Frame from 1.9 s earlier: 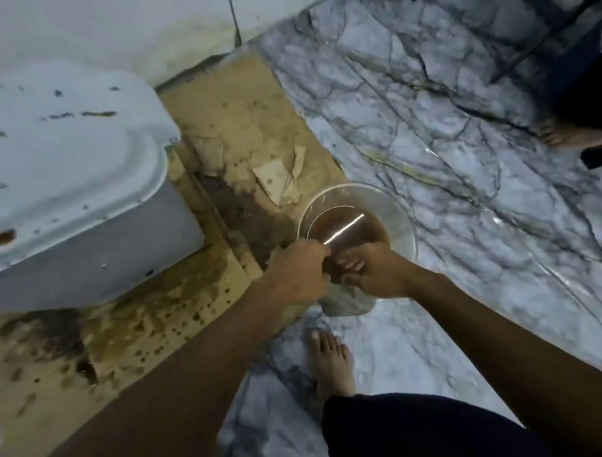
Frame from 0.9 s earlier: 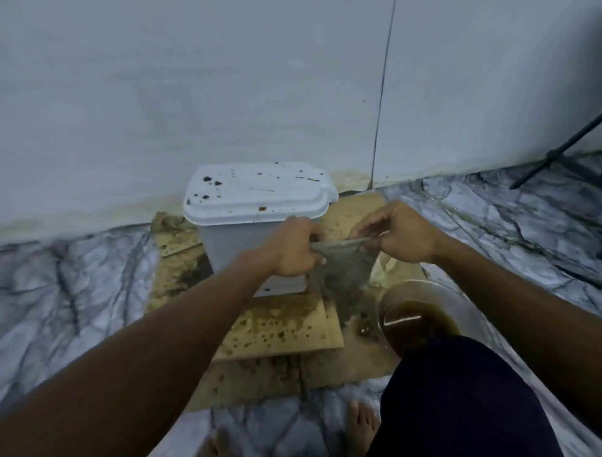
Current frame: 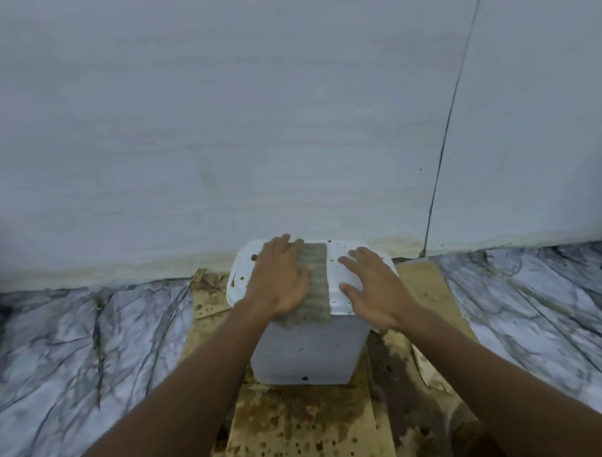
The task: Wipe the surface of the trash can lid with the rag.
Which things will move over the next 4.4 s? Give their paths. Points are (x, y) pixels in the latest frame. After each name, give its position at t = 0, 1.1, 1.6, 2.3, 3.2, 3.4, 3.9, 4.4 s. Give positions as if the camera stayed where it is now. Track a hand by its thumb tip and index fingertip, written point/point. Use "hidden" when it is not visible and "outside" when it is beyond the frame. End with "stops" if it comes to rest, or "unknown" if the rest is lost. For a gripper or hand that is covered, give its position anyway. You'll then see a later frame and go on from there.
gray-green rag: (309, 281) (303, 275) (304, 270) (300, 282) (270, 277) (300, 271) (305, 283) (295, 278)
left hand: (310, 263)/(300, 234) (329, 262)/(319, 238) (329, 254)/(318, 232) (329, 278)/(323, 250) (289, 259)/(282, 237) (325, 252)/(313, 231) (320, 266)/(312, 243) (258, 259)/(263, 248)
right hand: (341, 280)/(340, 255) (345, 304)/(346, 265) (344, 302)/(342, 266) (342, 307)/(342, 269) (343, 304)/(343, 266) (347, 303)/(346, 264) (330, 273)/(334, 240) (269, 276)/(276, 247)

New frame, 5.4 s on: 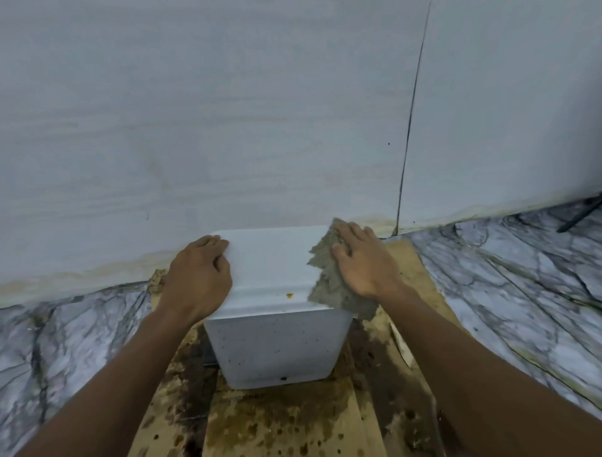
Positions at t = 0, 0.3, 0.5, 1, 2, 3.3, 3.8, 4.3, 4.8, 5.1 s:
gray-green rag: (340, 273) (327, 271) (299, 278) (285, 279) (324, 280) (273, 287) (298, 287) (277, 285) (322, 283) (324, 281)
left hand: (217, 258)/(221, 243) (212, 258)/(212, 243) (220, 258)/(215, 240) (215, 259)/(210, 241) (226, 258)/(220, 238) (323, 283)/(315, 240) (328, 295)/(313, 252) (297, 297)/(282, 254) (347, 281)/(324, 248) (356, 283)/(322, 249)
right hand: (336, 242)/(340, 222) (305, 257)/(310, 233) (271, 287)/(269, 252) (249, 293)/(257, 255) (300, 288)/(310, 254) (334, 247)/(327, 226) (344, 318)/(327, 236) (329, 261)/(321, 235) (335, 248)/(323, 232) (338, 246)/(322, 232)

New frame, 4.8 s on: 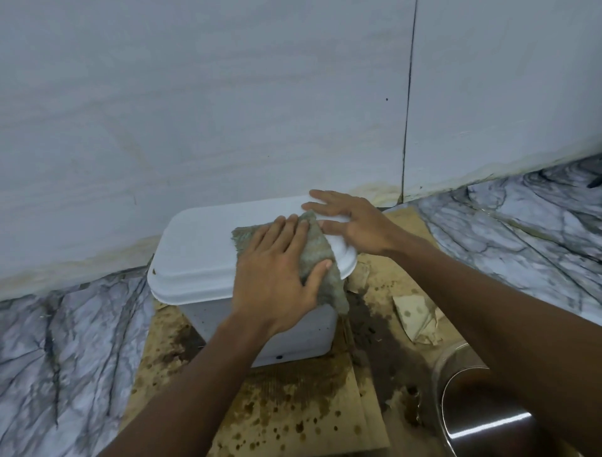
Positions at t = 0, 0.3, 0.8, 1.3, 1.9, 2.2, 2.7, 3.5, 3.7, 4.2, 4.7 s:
gray-green rag: (297, 261) (301, 258) (250, 269) (274, 267) (261, 270) (210, 278) (170, 283) (216, 275) (219, 262) (206, 272) (197, 250)
left hand: (323, 258)/(300, 222) (335, 258)/(299, 223) (277, 271)/(261, 232) (306, 281)/(284, 232) (291, 280)/(270, 231) (241, 284)/(225, 235) (188, 275)/(178, 240) (246, 264)/(236, 224) (222, 226)/(215, 201) (205, 240)/(197, 217) (215, 231)/(199, 209)
right hand: (314, 221)/(302, 204) (317, 218)/(301, 204) (318, 219)/(298, 206) (315, 219)/(298, 206) (312, 218)/(296, 203) (289, 227)/(283, 200) (256, 244)/(246, 215) (260, 249)/(252, 217) stops

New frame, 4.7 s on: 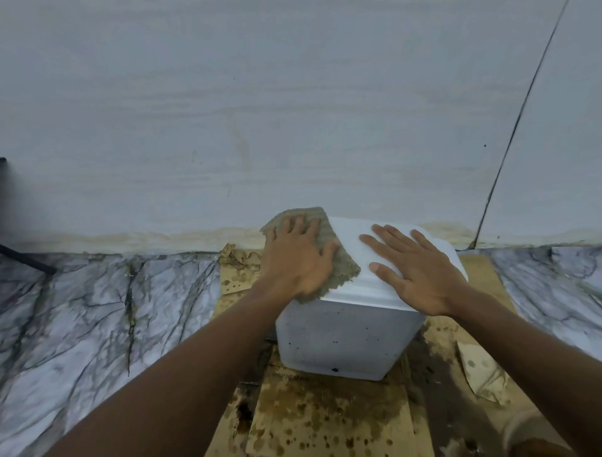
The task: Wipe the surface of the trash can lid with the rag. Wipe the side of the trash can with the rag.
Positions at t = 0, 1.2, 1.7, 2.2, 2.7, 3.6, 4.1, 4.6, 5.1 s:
gray-green rag: (309, 251) (314, 251) (309, 224) (315, 220) (325, 242) (387, 259) (370, 267) (356, 301) (377, 336)
gray trash can with white lid: (352, 299) (352, 299) (349, 274) (349, 269) (347, 264) stops
left hand: (333, 238)/(315, 215) (340, 257)/(328, 235) (331, 238)/(322, 206) (338, 235)/(322, 204) (353, 248)/(334, 225) (409, 280)/(411, 248) (393, 282)/(388, 249) (366, 318)/(372, 288) (383, 364)/(399, 336)
right hand: (378, 262)/(362, 232) (376, 248)/(366, 224) (376, 205)/(379, 203) (372, 204)/(377, 193) (371, 207)/(376, 192) (374, 207)/(380, 198) stops

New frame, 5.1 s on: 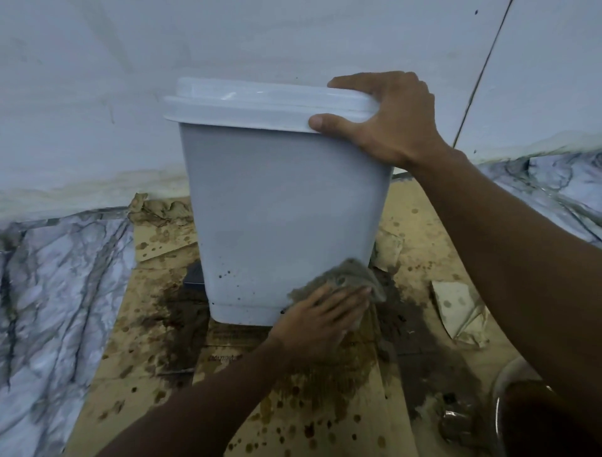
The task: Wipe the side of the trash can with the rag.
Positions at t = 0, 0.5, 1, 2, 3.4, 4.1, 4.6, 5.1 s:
gray-green rag: (337, 294) (293, 240) (257, 211) (261, 266) (292, 254) (287, 282) (327, 185) (326, 291)
left hand: (346, 327)/(364, 292) (310, 258)/(306, 214) (271, 212)/(249, 165) (275, 263)/(237, 243) (317, 258)/(288, 217) (306, 288)/(299, 249) (365, 187)/(336, 142) (337, 314)/(360, 284)

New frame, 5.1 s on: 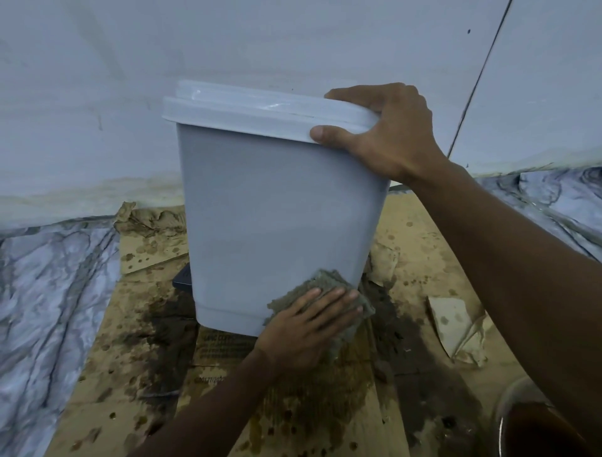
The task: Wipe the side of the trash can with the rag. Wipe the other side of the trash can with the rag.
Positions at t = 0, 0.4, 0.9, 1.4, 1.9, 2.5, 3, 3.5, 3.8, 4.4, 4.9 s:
gray-green rag: (322, 309) (245, 190) (346, 224) (316, 321) (239, 188) (233, 168) (215, 201) (245, 175) (263, 153) (235, 127) (198, 137)
gray trash can with white lid: (278, 209) (281, 214) (282, 212) (279, 210) (274, 229) (268, 276) (290, 297) (312, 282) (318, 265) (285, 263) (254, 282)
left hand: (334, 334)/(358, 302) (250, 172)/(193, 149) (378, 248)/(387, 206) (328, 344)/(355, 313) (203, 164)/(163, 151) (267, 158)/(247, 112) (261, 239)/(233, 152) (286, 182)/(262, 129) (300, 160)/(288, 125) (250, 117)/(258, 131) (226, 143)/(237, 116)
right hand: (313, 118)/(323, 96) (315, 115)/(324, 94) (313, 115)/(324, 93) (314, 118)/(326, 94) (309, 140)/(324, 100) (316, 221)/(319, 171) (309, 291)/(312, 171) (305, 266)/(326, 163) (334, 250)/(337, 149) (321, 275)/(323, 162) (260, 301)/(268, 168)

